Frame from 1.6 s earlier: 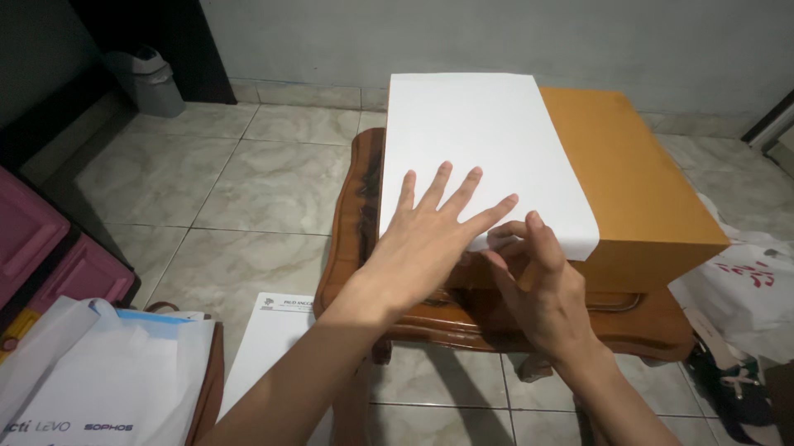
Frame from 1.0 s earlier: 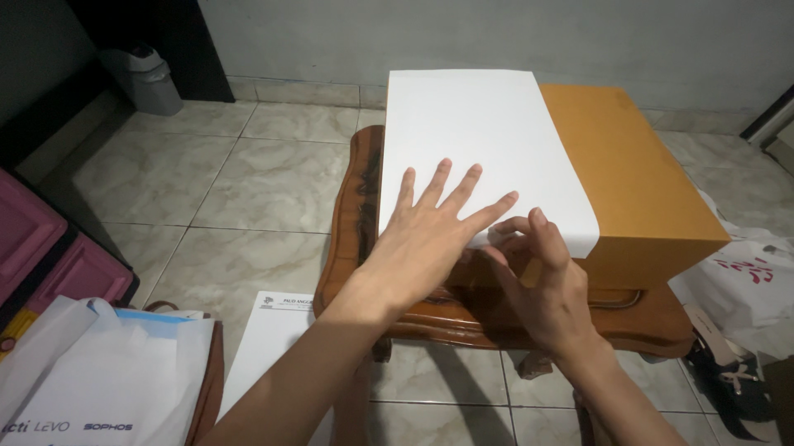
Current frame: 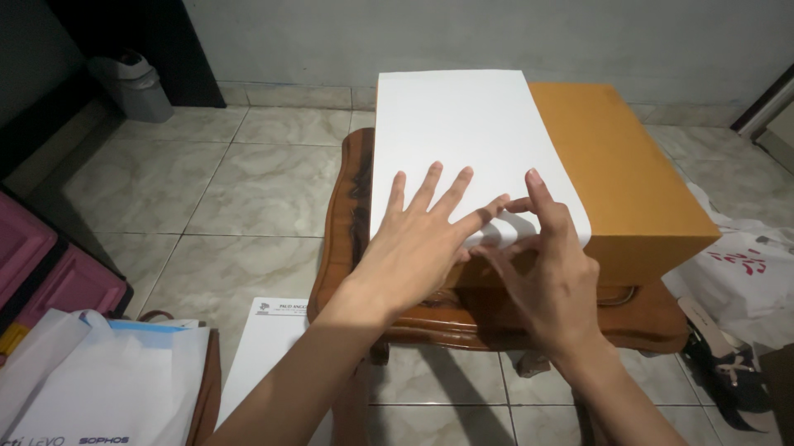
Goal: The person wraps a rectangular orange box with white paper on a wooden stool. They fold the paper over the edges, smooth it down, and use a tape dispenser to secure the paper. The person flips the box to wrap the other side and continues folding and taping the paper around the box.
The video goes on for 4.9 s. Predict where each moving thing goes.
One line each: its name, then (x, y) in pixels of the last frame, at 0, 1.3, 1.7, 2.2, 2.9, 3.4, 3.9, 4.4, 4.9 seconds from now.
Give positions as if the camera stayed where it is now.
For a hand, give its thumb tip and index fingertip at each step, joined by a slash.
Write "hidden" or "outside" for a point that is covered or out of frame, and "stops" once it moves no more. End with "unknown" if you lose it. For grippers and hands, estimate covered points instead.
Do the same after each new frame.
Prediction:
orange cardboard box: (548, 181) (548, 181) (548, 181) (527, 198) (485, 209) (488, 186) (509, 186) stops
white paper sheet: (468, 154) (496, 155) (488, 161) (464, 186) (495, 138) (540, 167) (565, 145) (570, 155) (569, 148)
left hand: (465, 251)/(503, 197) (531, 263)/(530, 193) (519, 255)/(511, 195) (517, 271)/(471, 233) (386, 102)/(383, 144) (499, 102)/(447, 96) (654, 229)/(605, 143) (665, 233)/(610, 148) (658, 225)/(617, 144)
right hand: (483, 243)/(538, 174) (557, 267)/(558, 203) (513, 201)/(501, 164) (485, 120)/(499, 101) (590, 167)/(581, 208) (563, 220)/(521, 271) (642, 240)/(608, 248) (679, 212)/(661, 228) (679, 209)/(675, 227)

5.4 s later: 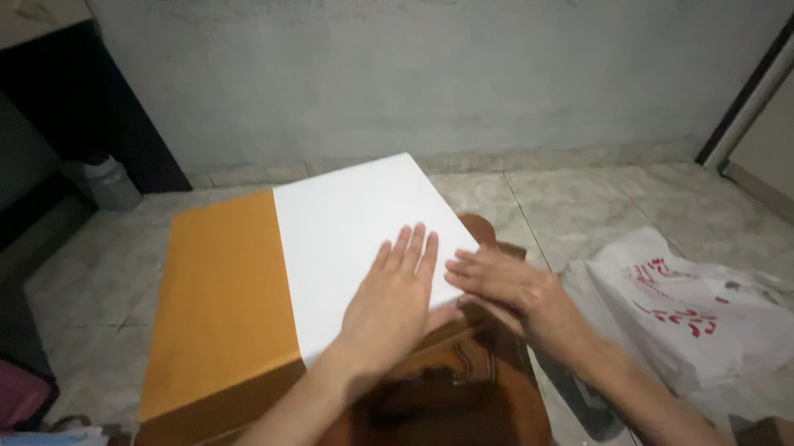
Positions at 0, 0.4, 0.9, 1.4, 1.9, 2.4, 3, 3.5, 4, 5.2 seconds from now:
white paper sheet: (366, 245) (360, 240) (354, 251) (380, 239) (368, 245) (382, 239) (378, 241) (374, 246) (373, 243) (384, 247)
gray tape dispenser: (586, 403) (586, 403) (586, 403) (586, 403) (586, 403) (586, 403) (586, 403) (586, 403) (586, 403) (570, 346)
left hand: (457, 310)/(427, 235) (366, 324)/(379, 284) (338, 339)/(363, 312) (432, 303)/(433, 290) (436, 286)/(440, 273) (443, 283)/(447, 270) (443, 284)/(448, 270) (439, 285)/(440, 269) (437, 283)/(442, 268) (442, 289)/(445, 276)
right hand: (466, 302)/(449, 275) (474, 292)/(454, 280) (449, 319)/(426, 301) (505, 284)/(491, 266) (620, 381)/(624, 397) (601, 376)/(610, 395) (602, 374)/(613, 393) (612, 397)/(611, 405) (612, 405)/(622, 408) (578, 399)/(575, 403)

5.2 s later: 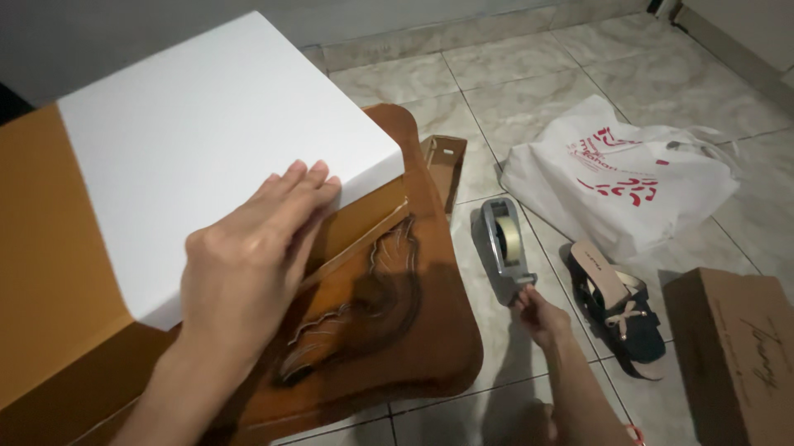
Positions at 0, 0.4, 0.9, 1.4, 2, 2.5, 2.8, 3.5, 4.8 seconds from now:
orange cardboard box: (149, 235) (149, 235) (149, 235) (149, 235) (149, 235) (149, 235) (149, 235) (149, 235) (260, 211)
white paper sheet: (221, 155) (232, 159) (265, 139) (268, 134) (269, 136) (272, 136) (272, 135) (271, 140) (299, 140)
gray tape dispenser: (506, 245) (478, 284) stops
strip of clear tape: (526, 281) (489, 262) (354, 191) (341, 205) (337, 205) (329, 204) (331, 203) hidden hidden
left hand: (328, 203)/(330, 184) (329, 193)/(339, 173) (309, 233)/(344, 163) (294, 236)/(317, 141) (293, 240)/(308, 130) (285, 234)/(314, 140) (302, 233)/(314, 159) (280, 235)/(307, 170) (98, 248)/(62, 172)
right hand: (528, 285)/(524, 289) (514, 305)/(508, 304) (374, 230)/(350, 160) (349, 217)/(363, 165) (339, 219)/(362, 166) (328, 214)/(360, 163) (334, 211)/(363, 162) (359, 214)/(411, 164) (158, 273)/(169, 195)

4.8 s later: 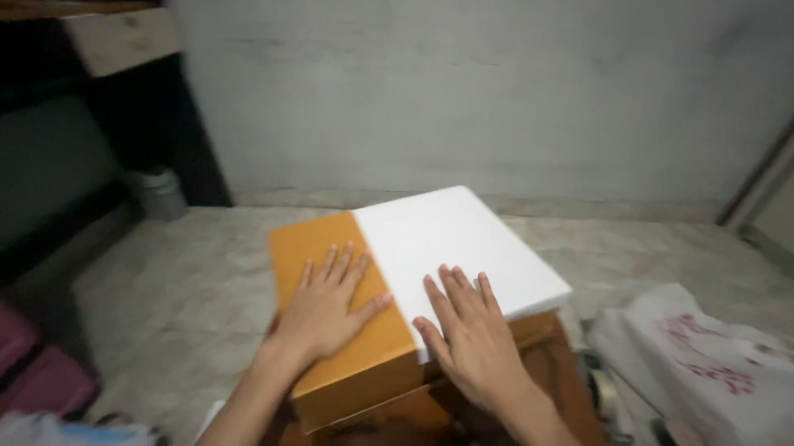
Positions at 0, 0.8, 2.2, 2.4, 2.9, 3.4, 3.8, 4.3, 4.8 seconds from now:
orange cardboard box: (403, 304) (445, 290) stops
white paper sheet: (453, 260) (470, 262) stops
white letterhead paper sheet: hidden outside outside (194, 436) outside (50, 169) (194, 214) (357, 306) (371, 303)
white letterhead paper sheet: hidden hidden hidden outside (39, 306) (57, 215) (105, 263) (151, 436) outside
left hand: (392, 297)/(363, 251) (184, 439)/(184, 445) outside/(193, 444) (192, 422)/(191, 420) (113, 348)/(100, 308) (206, 257)/(173, 191) (87, 243)/(79, 226) (175, 414)/(177, 415) (194, 422)/(191, 421)
right hand: (420, 321)/(432, 278) outside/(163, 399) (271, 439)/(307, 430) (201, 424)/(214, 418) (130, 315)/(124, 312) (222, 213)/(219, 212) (309, 140)/(299, 156) (406, 221)/(421, 226) (425, 236)/(441, 240)

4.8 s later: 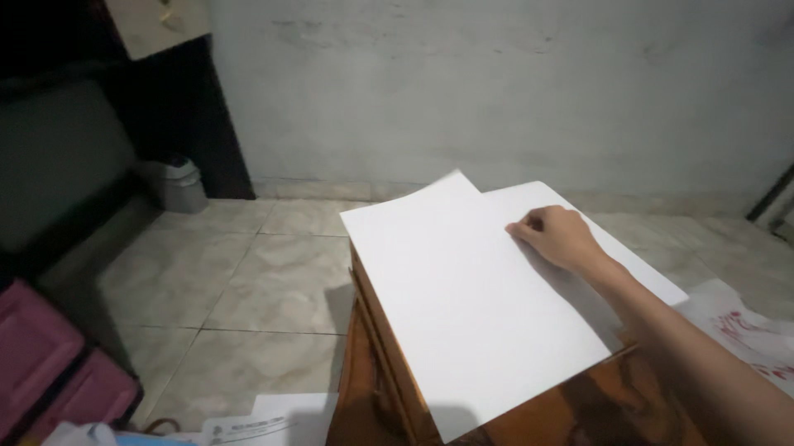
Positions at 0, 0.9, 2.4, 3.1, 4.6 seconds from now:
white letterhead paper sheet: (465, 297) (495, 292) (495, 293) (501, 300) (513, 292)
left hand: (265, 411)/(260, 410) (541, 389)/(494, 311) (409, 302)/(382, 299) (405, 308)/(382, 304) (538, 385)/(516, 317)
right hand: (511, 228)/(523, 232) (510, 241)/(527, 244) (525, 260)/(554, 271) (525, 267)/(541, 260) (577, 358)/(554, 334)

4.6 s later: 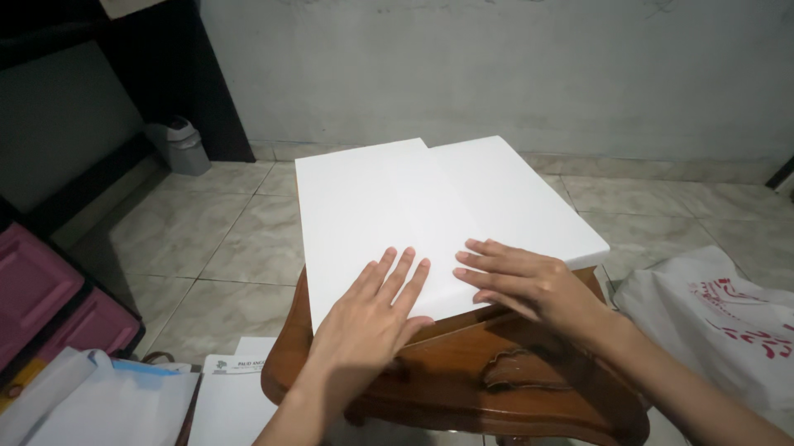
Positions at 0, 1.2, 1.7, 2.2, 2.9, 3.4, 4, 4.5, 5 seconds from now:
left hand: (433, 321)/(422, 261) (433, 320)/(426, 267) (434, 316)/(425, 272) (403, 308)/(422, 270) (428, 312)/(428, 279) (424, 308)/(425, 283) (363, 308)/(382, 292) (349, 320)/(363, 303) (360, 312)/(357, 300)
right hand: (478, 300)/(455, 277) (485, 309)/(465, 280) (448, 305)/(434, 286) (469, 305)/(445, 288) (472, 283)/(460, 270) (465, 298)/(451, 282) (459, 294)/(444, 282) (442, 294)/(430, 291) (506, 275)/(487, 264)

